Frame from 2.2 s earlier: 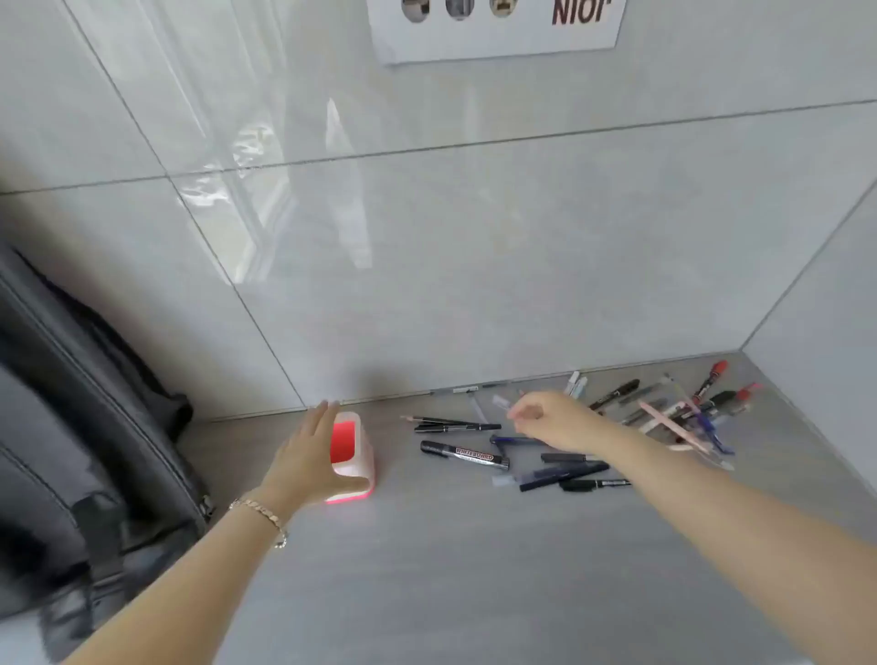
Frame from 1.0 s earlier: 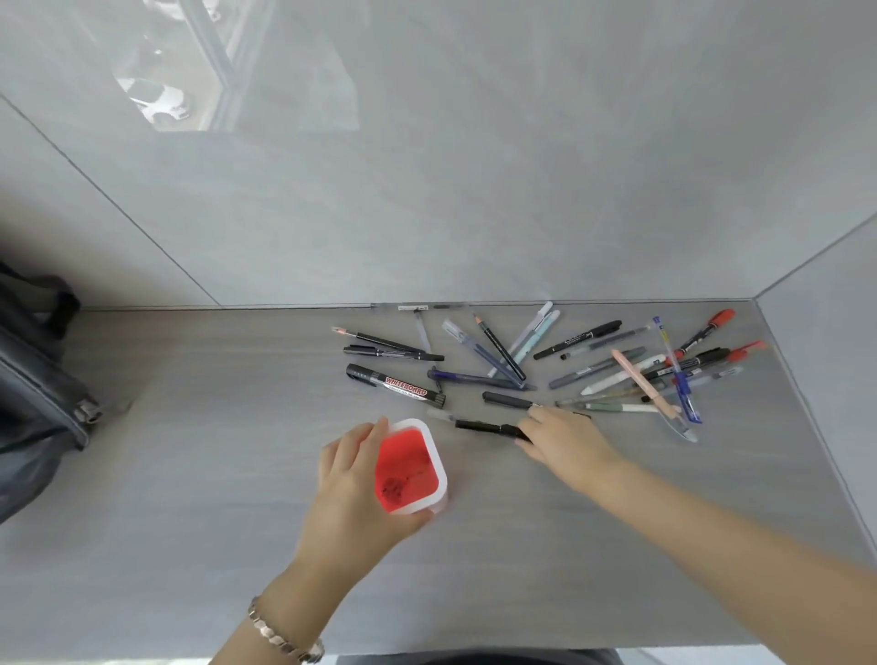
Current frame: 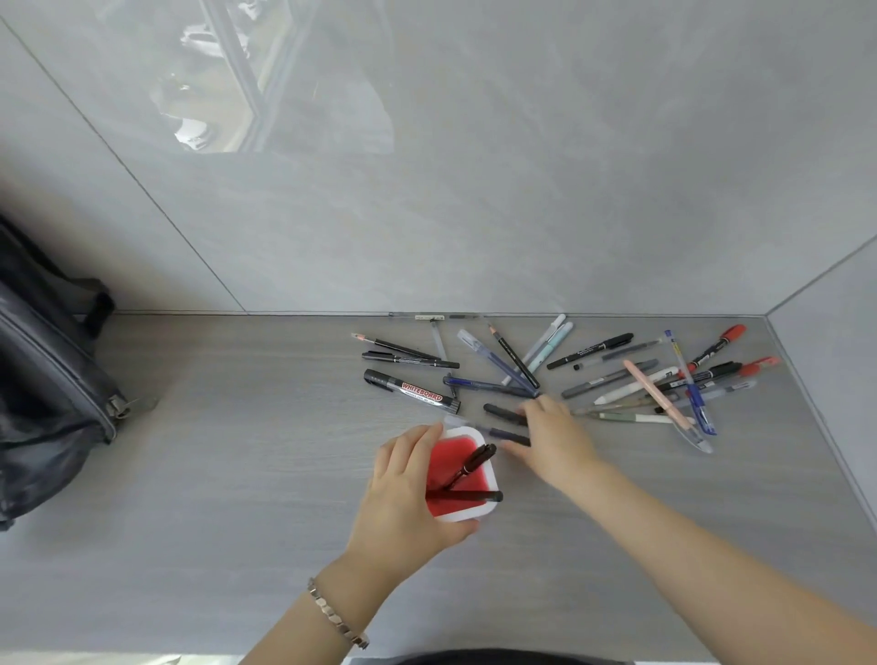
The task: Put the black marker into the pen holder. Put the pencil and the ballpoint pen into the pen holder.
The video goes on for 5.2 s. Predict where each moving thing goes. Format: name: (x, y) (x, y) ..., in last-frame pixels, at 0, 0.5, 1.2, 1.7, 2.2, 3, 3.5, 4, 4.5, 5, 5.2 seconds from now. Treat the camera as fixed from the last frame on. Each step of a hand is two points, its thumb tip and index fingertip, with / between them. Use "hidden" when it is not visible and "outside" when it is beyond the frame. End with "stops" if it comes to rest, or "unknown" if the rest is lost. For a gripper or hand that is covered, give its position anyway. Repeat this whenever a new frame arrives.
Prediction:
red and white pen holder: (460, 474) (462, 477) (508, 462) (512, 453) (513, 458) (516, 457) (515, 455) (514, 458) stops
navy pen and gray pen bunch: (513, 425) (583, 381) (502, 437) (502, 437) (502, 437) hidden hidden hidden hidden hidden hidden
thick and thin black marker bunch: (411, 377) (411, 377) (411, 377) (421, 395) (442, 410) (494, 462) stops
pair of dark blue pens: (491, 374) (491, 374) (491, 374) (491, 374) (491, 374) (491, 374) (498, 388) (443, 431) (322, 442) (412, 408) (470, 393)
black pencil and clear ballpoint bunch: (414, 344) (414, 344) (414, 344) (414, 344) (414, 344) (414, 344) (402, 345) (359, 419) (334, 486) stops
left hand: (486, 523)/(446, 419) (481, 524)/(445, 420) (470, 504)/(482, 405) (403, 408)/(390, 384) (424, 429)/(427, 383) (477, 362)/(494, 346) (484, 378)/(489, 361) (422, 460)/(417, 452) (309, 481)/(307, 478) (386, 435)/(392, 432) (432, 424)/(424, 418)
right hand: (500, 439)/(519, 407) (553, 370)/(563, 379) (506, 518)/(524, 405) (510, 507)/(525, 418) (507, 509)/(523, 419) (510, 508)/(534, 415) stops

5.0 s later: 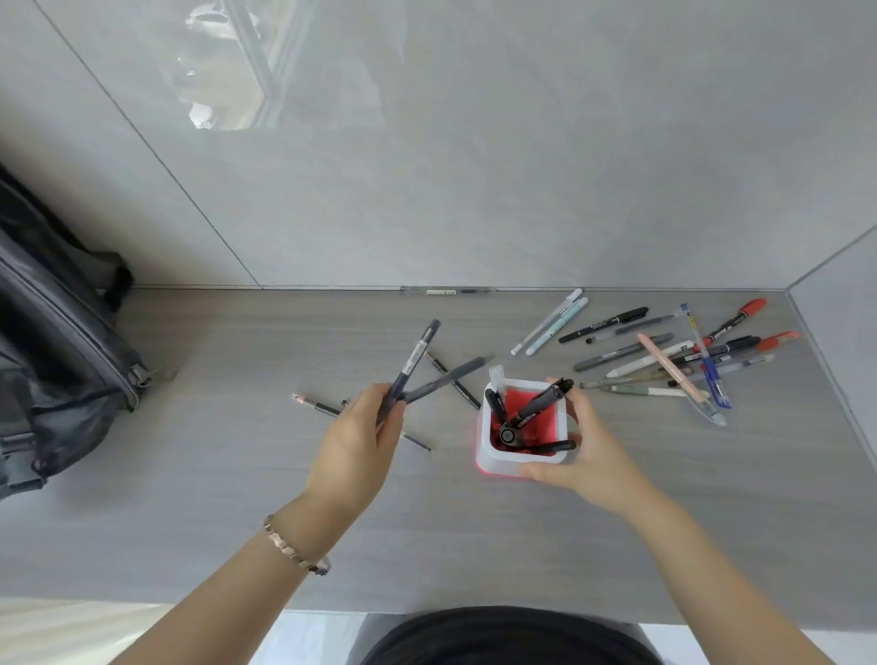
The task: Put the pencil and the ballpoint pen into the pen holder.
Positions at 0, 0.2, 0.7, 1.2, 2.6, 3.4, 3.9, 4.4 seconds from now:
red and white pen holder: (522, 429) (521, 429) (541, 433) (523, 429) (524, 428) (533, 429) (525, 426) (526, 418)
pair of dark blue pens: (422, 376) (480, 358) (510, 402) (536, 439) stops
black pencil and clear ballpoint bunch: (337, 414) (337, 414) (337, 414) (337, 414) (410, 337) (478, 389) (512, 415) (512, 415)
black pencil: (454, 381) (454, 381) (454, 381) (454, 381) (454, 381) (454, 381) (454, 381) (467, 266)
left hand: (397, 399)/(403, 397) (442, 385)/(434, 381) (510, 401)/(514, 387) (384, 362)/(349, 345) (412, 337)/(426, 322) (535, 379)/(540, 314) (470, 354)/(462, 331) (446, 296)/(443, 293)

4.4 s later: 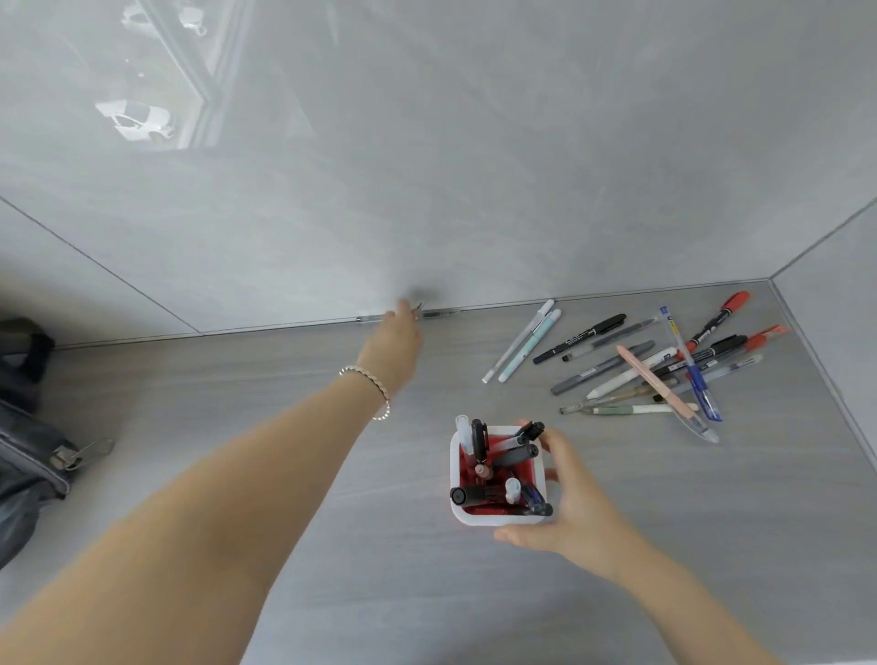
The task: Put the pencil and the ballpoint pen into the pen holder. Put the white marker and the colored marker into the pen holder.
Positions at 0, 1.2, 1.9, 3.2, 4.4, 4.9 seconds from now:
black pencil: (414, 313) (513, 608) hidden hidden hidden hidden
clear gel pen with label: (406, 315) (485, 442) hidden hidden hidden hidden
white and mint marker pair: (523, 341) (523, 341) (523, 341) (607, 312) (513, 450) (520, 442)
left hand: (405, 329)/(403, 323) (512, 431)/(498, 442) (493, 445)/(511, 396) (514, 522)/(486, 418) (516, 528)/(477, 411) (524, 528)/(483, 422)
right hand: (499, 537)/(512, 442) (490, 523)/(507, 424) (488, 526)/(511, 421) (601, 282)/(632, 233) (538, 438)/(532, 389) (478, 459)/(484, 383)

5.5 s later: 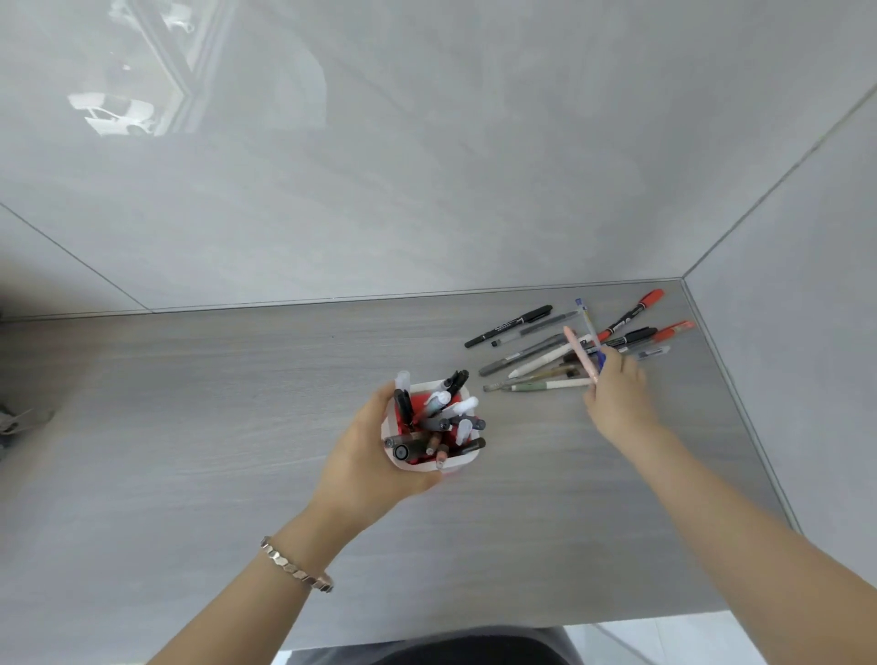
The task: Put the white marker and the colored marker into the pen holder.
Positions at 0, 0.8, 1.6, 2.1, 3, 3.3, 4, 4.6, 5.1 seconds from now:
red and white pen holder: (432, 429) (423, 434) (426, 434) (431, 431) (456, 429) (459, 428) (458, 431) (442, 428) (457, 428)
pink pen and blue pen bunch: (588, 354) (485, 421) (433, 434) (465, 404) (465, 404) (465, 404) hidden hidden hidden
green-white pen and clear pen bunch: (541, 385) (541, 385) (541, 385) (541, 385) (546, 395) (556, 416) (481, 408) (463, 425) (466, 415)
left hand: (444, 474)/(415, 384) (432, 481)/(411, 389) (429, 480)/(415, 396) (444, 470)/(420, 394) (468, 474)/(444, 388) (470, 470)/(446, 388) (470, 472)/(444, 386) (469, 472)/(450, 396) (466, 471)/(442, 392)
right hand: (593, 390)/(609, 353) (483, 411)/(490, 405) (388, 453)/(453, 372) (578, 404)/(567, 381) (571, 409)/(563, 399) (575, 429)/(566, 411) (499, 385)/(487, 404) (444, 449)/(468, 357) (545, 354)/(529, 335)

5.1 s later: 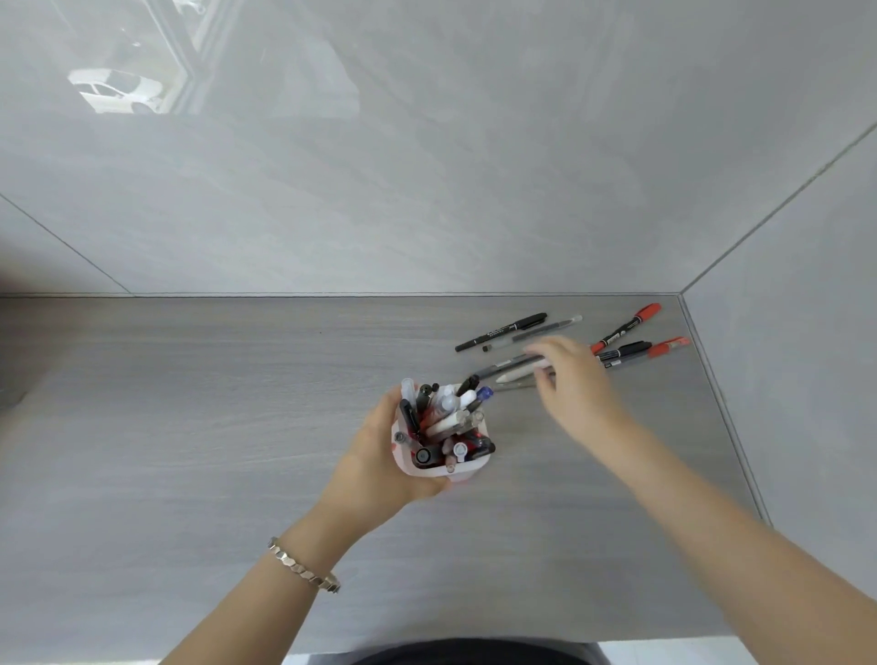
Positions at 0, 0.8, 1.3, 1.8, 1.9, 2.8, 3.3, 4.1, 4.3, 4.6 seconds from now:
red and white pen holder: (441, 436) (442, 436) (442, 436) (446, 468) (446, 468) (446, 468) (445, 437) stops
thick white pen: (525, 370) (521, 370) (584, 381) (539, 439) (528, 440) (565, 368) (544, 353) (534, 428) (584, 424) (555, 431)
slim gold pen: (518, 385) (521, 381) (523, 378) (467, 427) (478, 441) (505, 385) (493, 385) (467, 420) stops
left hand: (447, 481)/(427, 398) (451, 480)/(427, 392) (452, 483)/(428, 394) (463, 434)/(453, 367) (468, 435)/(462, 413) (466, 425)/(495, 447) (458, 473)/(410, 364) (451, 478)/(415, 372) stops
right hand: (536, 364)/(522, 343) (519, 374)/(517, 367) (556, 395)/(551, 398) (507, 448)/(491, 449) (507, 468)/(472, 446) (511, 346)/(506, 363) (505, 356)/(504, 358) (498, 434)/(494, 421) (573, 443)/(564, 438) (575, 443)/(556, 455)

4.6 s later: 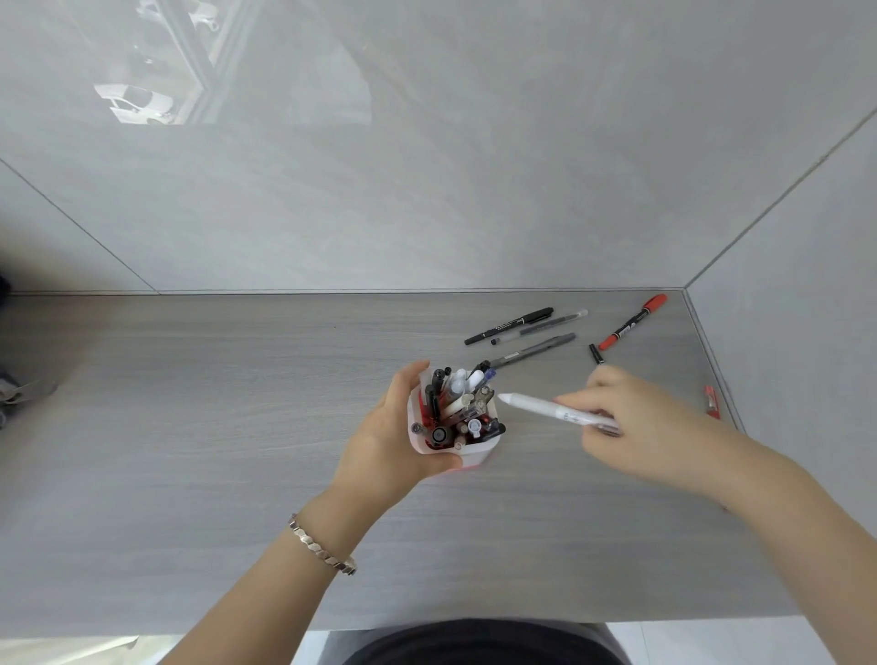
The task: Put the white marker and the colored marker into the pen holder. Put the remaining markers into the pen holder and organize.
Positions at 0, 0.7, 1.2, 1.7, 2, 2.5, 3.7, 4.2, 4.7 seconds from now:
red and white pen holder: (454, 421) (453, 421) (452, 421) (465, 419) (473, 415) (472, 417) (478, 424) stops
thick white pen: (562, 413) (494, 359) (484, 382) hidden hidden hidden hidden hidden hidden
red gel pen: (714, 406) (714, 406) (714, 406) (714, 406) (723, 420) (658, 409) (530, 371) (573, 344) (515, 386)
left hand: (463, 461)/(430, 361) (461, 461)/(427, 362) (462, 460)/(431, 363) (481, 458)/(446, 343) (495, 458)/(464, 346) (485, 459)/(468, 346) (505, 424)/(494, 398) (506, 426)/(494, 398) (505, 429)/(497, 379)
right hand: (581, 422)/(563, 434) (509, 335)/(511, 330) (493, 382)/(491, 365) (564, 362)/(564, 354) (708, 443)/(720, 428) (625, 423)/(608, 415) (496, 392)/(499, 371) (560, 338)/(567, 319) (520, 390)/(508, 353)

